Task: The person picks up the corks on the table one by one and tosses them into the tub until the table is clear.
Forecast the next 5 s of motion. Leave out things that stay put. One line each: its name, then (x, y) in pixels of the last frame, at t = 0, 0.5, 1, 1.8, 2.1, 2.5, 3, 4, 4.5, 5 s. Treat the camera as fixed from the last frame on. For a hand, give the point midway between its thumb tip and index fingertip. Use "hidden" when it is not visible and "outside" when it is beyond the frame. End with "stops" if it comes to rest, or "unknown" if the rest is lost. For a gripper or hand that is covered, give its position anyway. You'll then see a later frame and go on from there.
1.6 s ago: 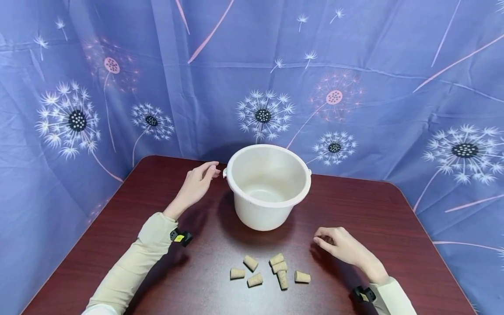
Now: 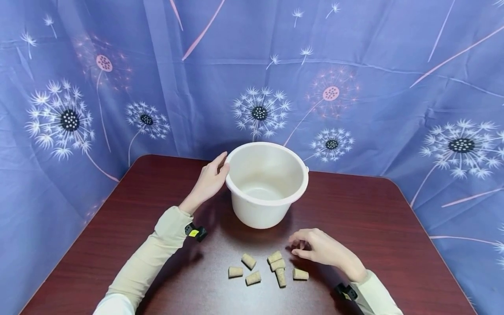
tan cork: (274, 257) (274, 257) (273, 258) (271, 255) (272, 253) (277, 251) (279, 250) (282, 249) (283, 248) (285, 246)
right hand: (294, 248) (289, 253) (283, 256) (275, 255) (276, 253) (280, 252) (283, 251) (286, 253) (288, 252) (290, 250)

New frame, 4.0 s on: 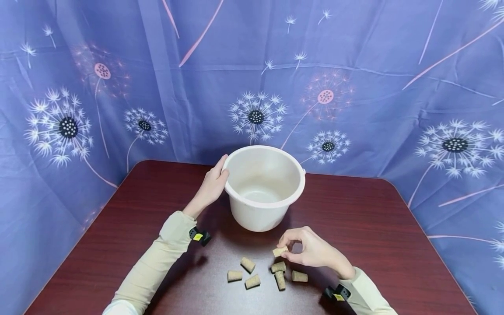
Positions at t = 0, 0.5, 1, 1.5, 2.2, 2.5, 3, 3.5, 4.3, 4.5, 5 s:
tan cork: (280, 251) (281, 250) (282, 248) (284, 248) (288, 245) (289, 244) (289, 242) (289, 240) (290, 236) (291, 235) (292, 232)
right hand: (284, 255) (286, 253) (287, 251) (291, 251) (295, 250) (295, 249) (296, 247) (296, 243) (297, 240) (297, 240) (298, 236)

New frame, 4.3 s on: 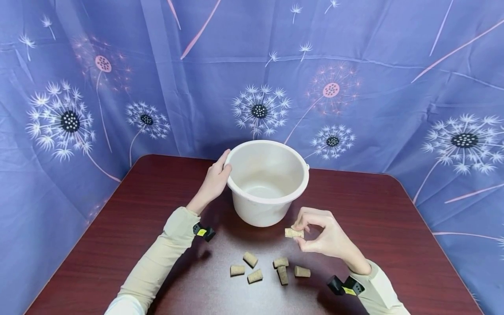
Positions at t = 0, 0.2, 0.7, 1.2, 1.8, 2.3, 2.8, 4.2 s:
tan cork: (294, 233) (294, 232) (296, 228) (296, 228) (298, 225) (296, 222) (296, 220) (296, 211)
right hand: (300, 237) (300, 237) (301, 233) (301, 231) (302, 229) (301, 225) (300, 223) (302, 215)

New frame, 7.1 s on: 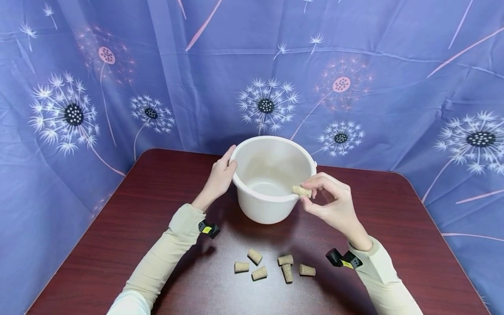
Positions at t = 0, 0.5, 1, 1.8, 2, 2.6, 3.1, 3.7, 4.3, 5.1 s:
tan cork: (302, 191) (300, 187) (303, 180) (305, 178) (289, 182) (284, 193) stops
right hand: (306, 193) (305, 189) (306, 182) (306, 176) (306, 176) (309, 179) (316, 182) (323, 195) (319, 216) (296, 238)

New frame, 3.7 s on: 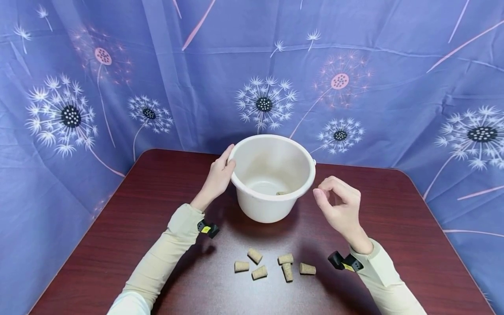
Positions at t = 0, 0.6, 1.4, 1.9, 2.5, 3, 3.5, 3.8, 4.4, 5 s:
right hand: (321, 193) (317, 215) (295, 237) (296, 247) (297, 255) (296, 257) (289, 258) stops

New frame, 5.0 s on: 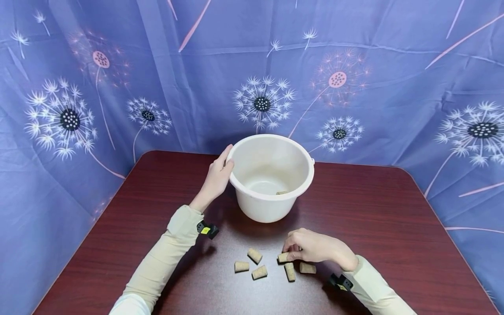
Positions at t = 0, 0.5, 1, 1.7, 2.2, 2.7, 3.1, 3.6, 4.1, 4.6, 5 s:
tan cork: (284, 257) (285, 253) (284, 253) (283, 249) (284, 247) (285, 245) (285, 245) (285, 243) stops
right hand: (289, 258) (290, 254) (287, 254) (287, 251) (290, 250) (291, 248) (292, 248) stops

